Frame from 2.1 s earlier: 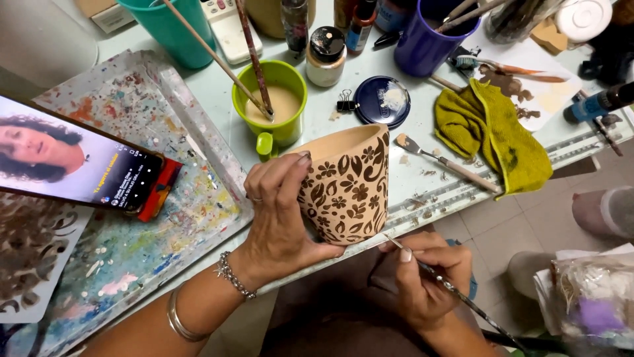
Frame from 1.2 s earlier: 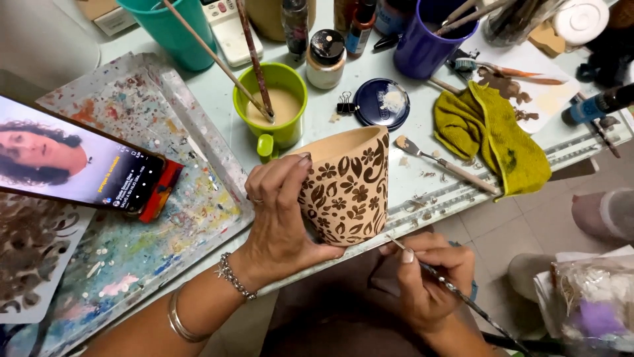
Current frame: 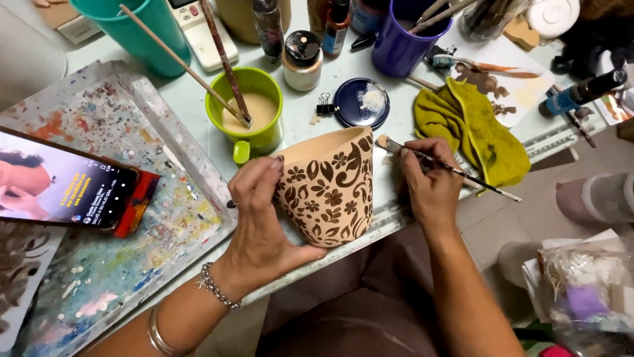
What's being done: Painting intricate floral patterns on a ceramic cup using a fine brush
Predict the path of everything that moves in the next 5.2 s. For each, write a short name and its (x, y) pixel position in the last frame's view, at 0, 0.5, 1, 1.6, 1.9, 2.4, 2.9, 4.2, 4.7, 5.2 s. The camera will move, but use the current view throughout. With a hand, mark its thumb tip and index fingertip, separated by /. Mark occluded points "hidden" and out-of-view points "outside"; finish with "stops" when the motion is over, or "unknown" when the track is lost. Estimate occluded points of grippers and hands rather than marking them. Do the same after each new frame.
fine paintbrush with dark speckled handle: (454, 171) (453, 171) (449, 174) (468, 183) (478, 194) (444, 292) (442, 292) (437, 295) stops
right hand: (407, 150)/(407, 150) (404, 149)/(404, 147) (402, 151)/(401, 149) (419, 166)/(417, 170) (427, 167)/(426, 168) (395, 257)/(405, 258) (389, 255)/(400, 257) stops

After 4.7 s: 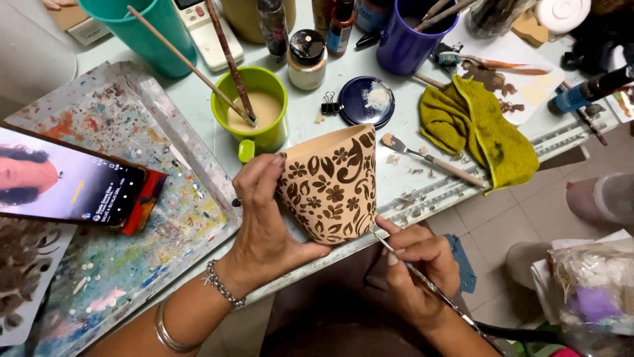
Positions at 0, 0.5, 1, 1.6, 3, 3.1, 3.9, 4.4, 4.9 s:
fine paintbrush with dark speckled handle: (441, 296) (441, 295) (440, 294) (440, 294) (446, 290) (447, 291) (465, 289) (436, 303) (430, 310)
left hand: (343, 242)/(276, 164) (343, 244)/(277, 165) (344, 244)/(277, 164) (342, 242)/(278, 164) (342, 242)/(277, 164) (343, 244)/(279, 164) (345, 247)/(283, 167) (343, 255)/(291, 175) (339, 245)/(285, 178)
right hand: (395, 258)/(401, 259) (393, 259)/(401, 260) (392, 256)/(401, 259) (395, 257)/(402, 258) (396, 253)/(408, 257) (400, 256)/(411, 259) (431, 257)/(445, 260) (402, 275)/(413, 277) (397, 281)/(407, 286)

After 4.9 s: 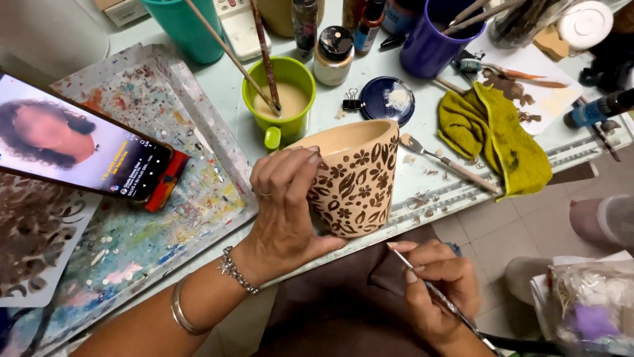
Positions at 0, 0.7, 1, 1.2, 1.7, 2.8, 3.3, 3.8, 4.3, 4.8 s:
right hand: (414, 272)/(425, 277) (414, 254)/(420, 255) (410, 250)/(416, 253) (410, 251)/(415, 252) (406, 250)/(413, 253) (414, 253)/(417, 255) (406, 250)/(414, 253) stops

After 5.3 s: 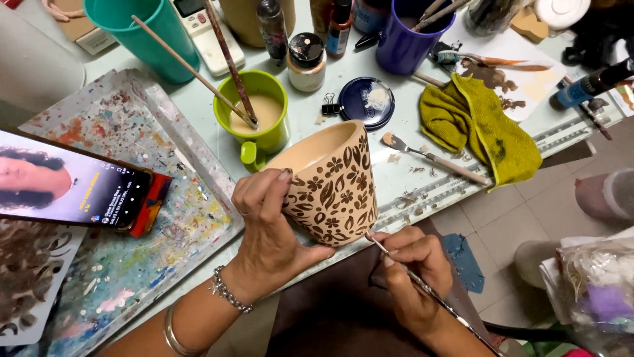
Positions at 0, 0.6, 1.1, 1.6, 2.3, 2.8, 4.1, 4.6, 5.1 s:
fine paintbrush with dark speckled handle: (434, 295) (438, 298) (429, 298) (450, 284) (414, 294) (411, 292) (435, 289) (430, 293) (461, 283)
right hand: (391, 260)/(396, 262) (405, 271)/(409, 268) (395, 271)/(412, 275) (417, 260)/(421, 257) (385, 270)/(400, 271) (384, 268)/(395, 268) (399, 259)/(409, 262) (393, 262)/(405, 267) (429, 255)/(438, 256)

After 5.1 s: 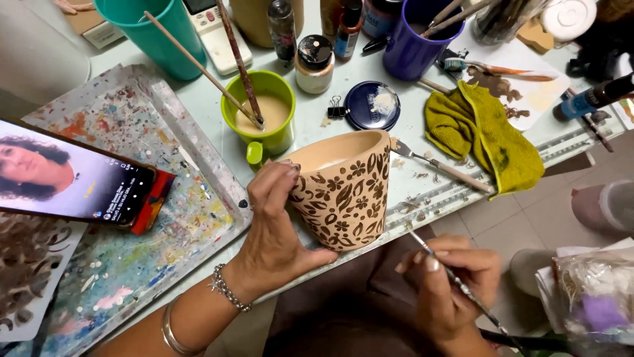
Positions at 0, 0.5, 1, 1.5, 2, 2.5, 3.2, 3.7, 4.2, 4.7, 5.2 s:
fine paintbrush with dark speckled handle: (466, 291) (467, 187) (459, 176) (518, 256) (420, 291) (414, 290) (412, 290) (429, 291) stops
right hand: (434, 261)/(443, 262) (420, 162)/(419, 160) (415, 153)/(414, 151) (462, 206)/(469, 206) (383, 265)/(395, 262) (379, 266)/(390, 261) (377, 263)/(388, 261) (391, 263)/(404, 261) (389, 259)/(400, 259) stops

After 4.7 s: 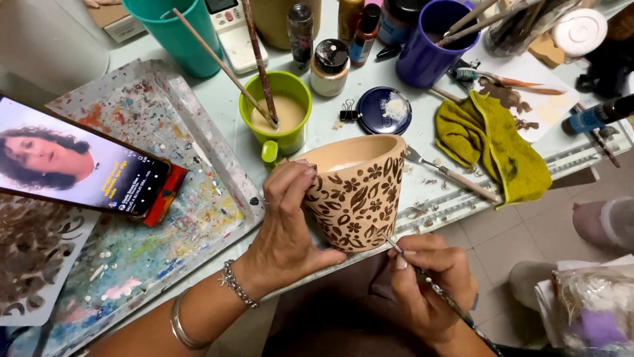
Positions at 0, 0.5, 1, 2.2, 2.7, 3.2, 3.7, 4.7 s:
fine paintbrush with dark speckled handle: (442, 294) (440, 293) (439, 293) (440, 293) (440, 294) (439, 296) (455, 296) (437, 298)
right hand: (402, 261)/(412, 262) (402, 260)/(411, 261) (402, 263)/(410, 263) (401, 261)/(411, 262) (402, 263)/(410, 263) (403, 263)/(408, 264) (426, 271)/(441, 275) (399, 267)/(409, 263)

